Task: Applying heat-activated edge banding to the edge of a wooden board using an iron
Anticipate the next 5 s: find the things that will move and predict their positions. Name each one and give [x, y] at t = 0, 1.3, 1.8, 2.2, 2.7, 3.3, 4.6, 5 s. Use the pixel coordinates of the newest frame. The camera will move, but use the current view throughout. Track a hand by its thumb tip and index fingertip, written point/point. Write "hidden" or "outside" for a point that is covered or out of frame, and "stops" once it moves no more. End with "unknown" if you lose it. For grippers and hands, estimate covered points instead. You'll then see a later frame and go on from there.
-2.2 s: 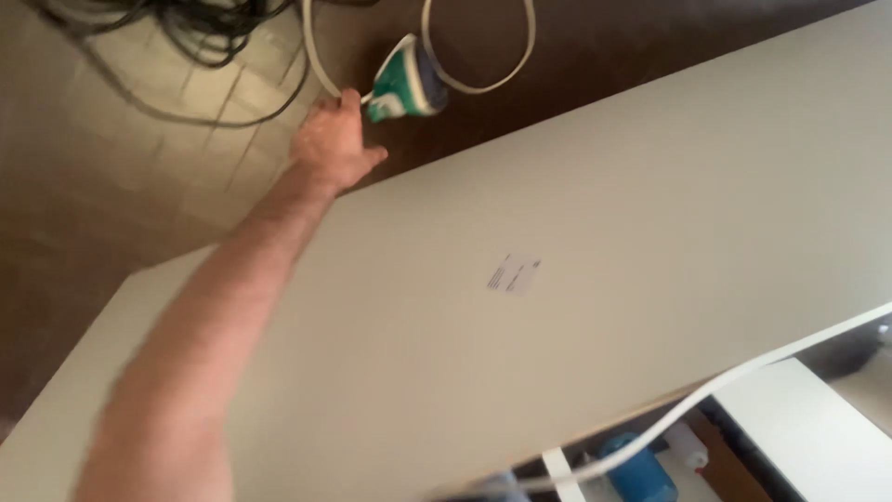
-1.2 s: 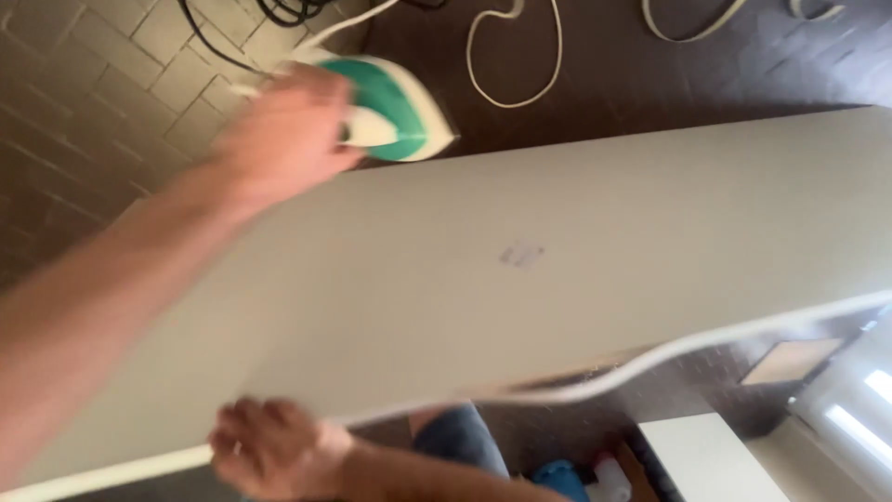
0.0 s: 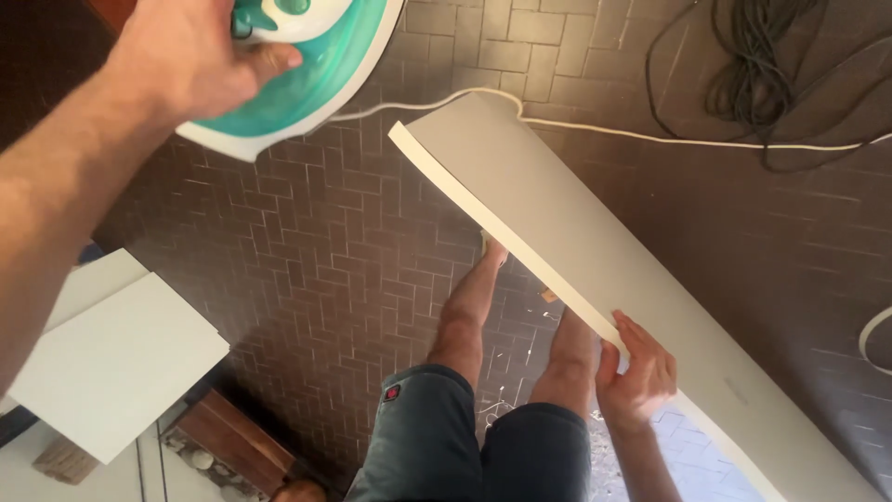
green and white clothes iron: [293, 59] [335, 96] [351, 87] [332, 84] [320, 82] [315, 74] [356, 60] [368, 87]
long white laminated board: [648, 314] [674, 299] [684, 307] [681, 317] [666, 314] [644, 298] [672, 290] [693, 337]
white edge banding strip: [613, 335] [638, 339] [641, 332] [638, 338] [644, 357] [618, 320] [655, 324] [680, 370]
left hand: [291, 62]/outside [349, 161]/[373, 148] [352, 156]/[379, 149] [333, 157]/[367, 150] [322, 154]/[355, 151] [325, 144]/[354, 136] [356, 128]/[396, 119] [382, 152]/[387, 132]
right hand: [614, 337]/[623, 330] [626, 331]/[637, 324] [634, 330]/[645, 325] [630, 329]/[638, 327] [552, 303]/[569, 284] [497, 204]/[492, 205] [539, 206]/[526, 220] [546, 239]/[545, 248]

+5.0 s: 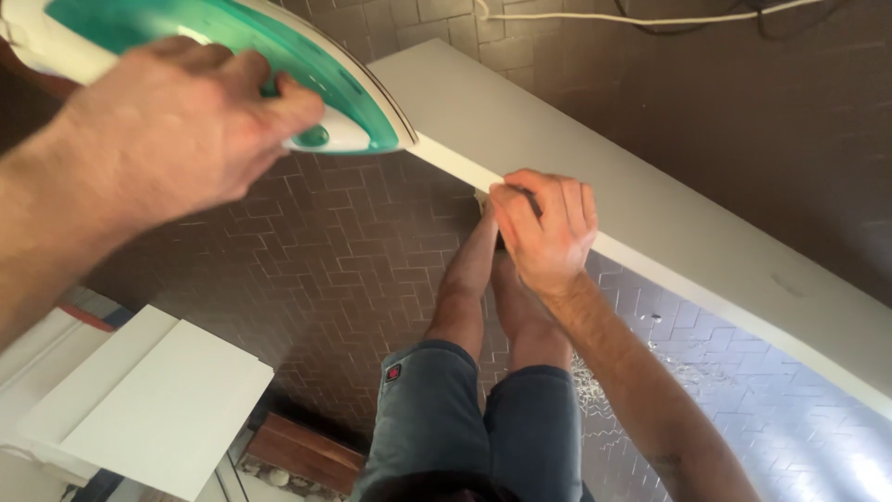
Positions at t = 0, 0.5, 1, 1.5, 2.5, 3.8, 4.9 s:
green and white clothes iron: [223, 59] [237, 102] [275, 114] [302, 121] [307, 82] [336, 121] [392, 129]
long white laminated board: [690, 244] [668, 282] [652, 287] [677, 300] [836, 364] [819, 347] [829, 344]
white edge banding strip: [683, 286] [668, 309] [652, 310] [676, 322] [827, 368] [791, 381] [807, 372]
left hand: [281, 132]/[278, 108] [281, 163]/[279, 125] [283, 150]/[291, 121] [308, 152]/[311, 129] [337, 127]/[387, 118] [350, 192]/[378, 160] [400, 199]/[437, 174]
right hand: [499, 179]/[501, 189] [550, 235]/[559, 252] [537, 243]/[550, 248] [570, 252]/[577, 258] [592, 241]/[591, 226] [608, 282]/[607, 282] [622, 268]/[617, 270]

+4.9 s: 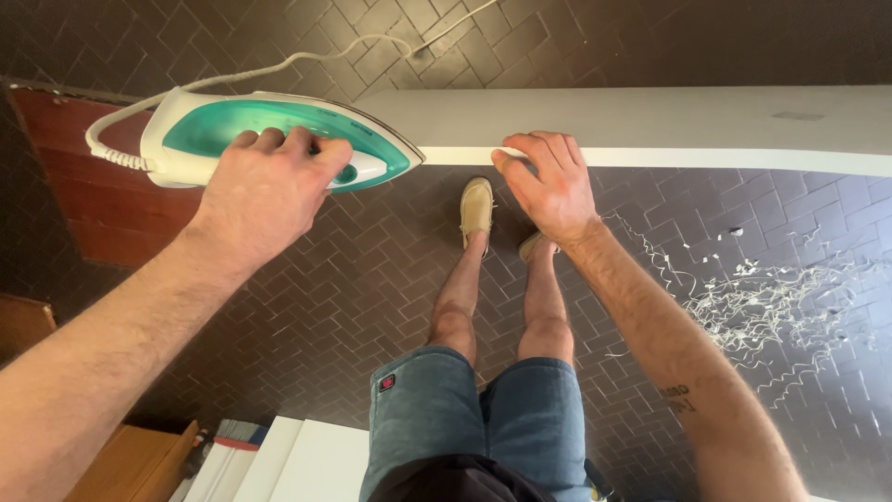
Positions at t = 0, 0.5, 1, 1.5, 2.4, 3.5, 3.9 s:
green and white clothes iron: [276, 141] [287, 142] [296, 142] [302, 141] [319, 144] [353, 146] [368, 145]
long white laminated board: [697, 123] [696, 124] [696, 124] [697, 125] [697, 128] [735, 132] [740, 133]
white edge banding strip: [697, 158] [696, 160] [696, 159] [698, 159] [697, 161] [740, 164] [745, 164]
left hand: [318, 190]/[318, 155] [329, 187]/[327, 157] [336, 186]/[336, 155] [343, 183]/[342, 156] [361, 175]/[361, 157] [388, 171]/[395, 159] [397, 170]/[408, 159]
right hand: [498, 157]/[504, 163] [497, 157]/[503, 163] [497, 155]/[504, 162] [496, 156]/[505, 164] [495, 156]/[504, 165] [556, 160]/[563, 169] [562, 158]/[565, 168]

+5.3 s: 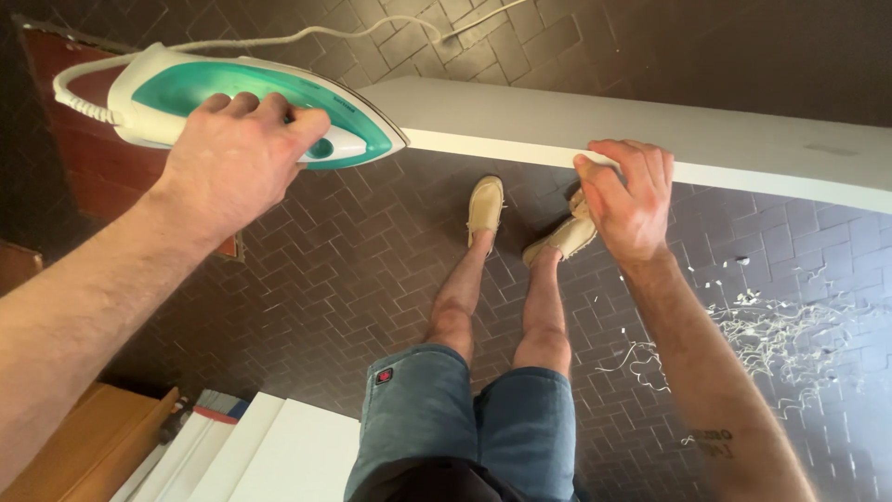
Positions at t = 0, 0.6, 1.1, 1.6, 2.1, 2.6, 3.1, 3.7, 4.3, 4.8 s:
green and white clothes iron: [254, 109] [202, 105] [190, 106] [161, 74] [375, 113] [397, 113] [405, 121] [430, 129] [453, 131] [465, 134]
long white laminated board: [711, 144] [680, 141] [674, 142] [671, 150] [730, 148] [771, 147] [770, 155] [788, 163] [814, 169] [824, 170]
white edge banding strip: [718, 177] [696, 176] [684, 176] [682, 183] [743, 181] [783, 181] [790, 191] [817, 198] [844, 201] [854, 204]
left hand: [292, 158]/[290, 122] [241, 149]/[245, 119] [223, 157]/[216, 115] [207, 125]/[168, 89] [409, 154]/[434, 134] [442, 173]/[444, 132] [443, 180]/[455, 143] [467, 176]/[483, 146] [487, 183]/[507, 147] [500, 190]/[518, 149]
right hand: [577, 157]/[585, 167] [581, 153]/[578, 169] [581, 153]/[577, 171] [580, 160]/[580, 176] [590, 161]/[591, 169] [612, 152]/[618, 169] [624, 162]/[633, 181] [673, 172]/[682, 188] [697, 177]/[709, 190] [712, 178]/[725, 196]

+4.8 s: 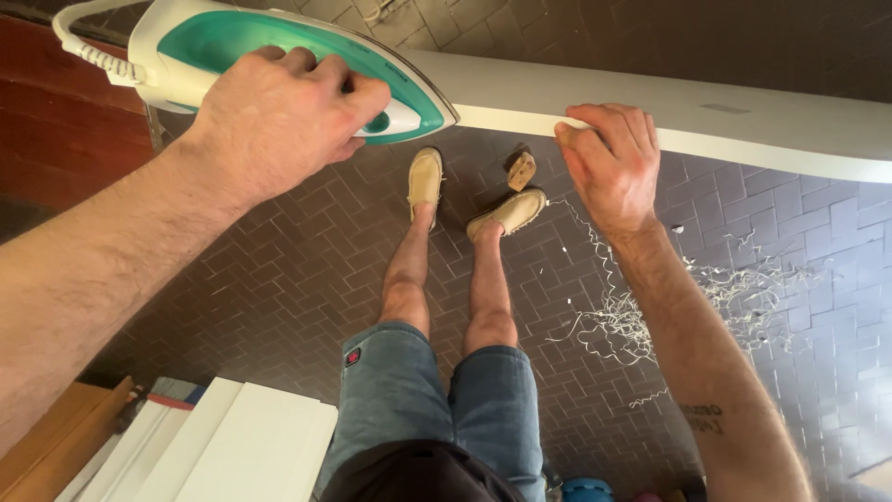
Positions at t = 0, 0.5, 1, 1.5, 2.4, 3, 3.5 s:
green and white clothes iron: [287, 72] [307, 77] [325, 79] [349, 83] [388, 84] [430, 88] [459, 88]
long white laminated board: [655, 107] [672, 115] [684, 114] [690, 118] [713, 118] [735, 122] [746, 122]
white edge banding strip: [683, 142] [700, 149] [716, 152] [726, 155] [744, 155] [768, 159] [769, 156]
left hand: [347, 138]/[347, 90] [362, 140]/[370, 96] [377, 138]/[387, 95] [397, 144]/[411, 97] [431, 141]/[446, 99] [471, 145]/[487, 98] [499, 155]/[519, 96]
right hand: [558, 121]/[571, 140] [573, 128]/[586, 143] [598, 131]/[609, 144] [606, 135]/[616, 143] [621, 134]/[628, 144] [650, 139]/[654, 147] [645, 134]/[657, 143]

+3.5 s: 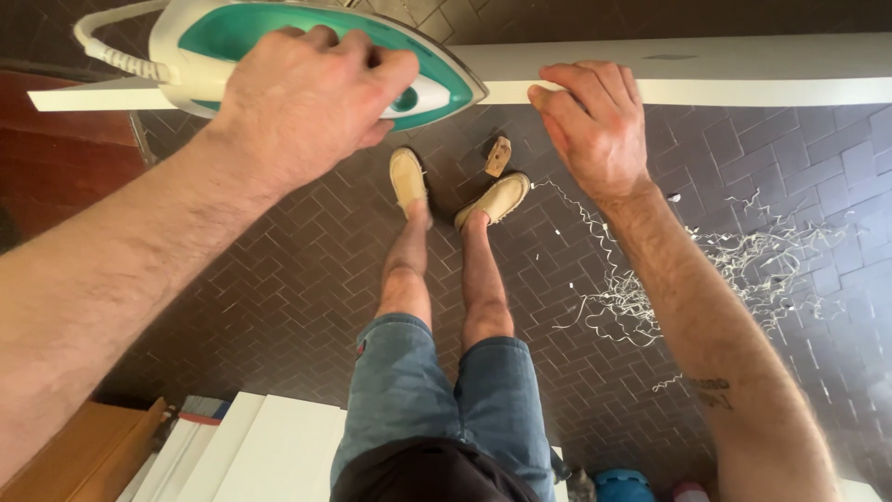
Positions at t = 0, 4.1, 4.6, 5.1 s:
green and white clothes iron: [312, 63] hidden hidden [531, 83]
long white laminated board: [627, 59] [683, 78] [708, 77] [733, 80]
white edge banding strip: [658, 92] [689, 92] [710, 90] [732, 93]
right hand: [531, 88]/[543, 96] [702, 84]/[724, 96] [731, 85]/[758, 96] [756, 87]/[776, 101]

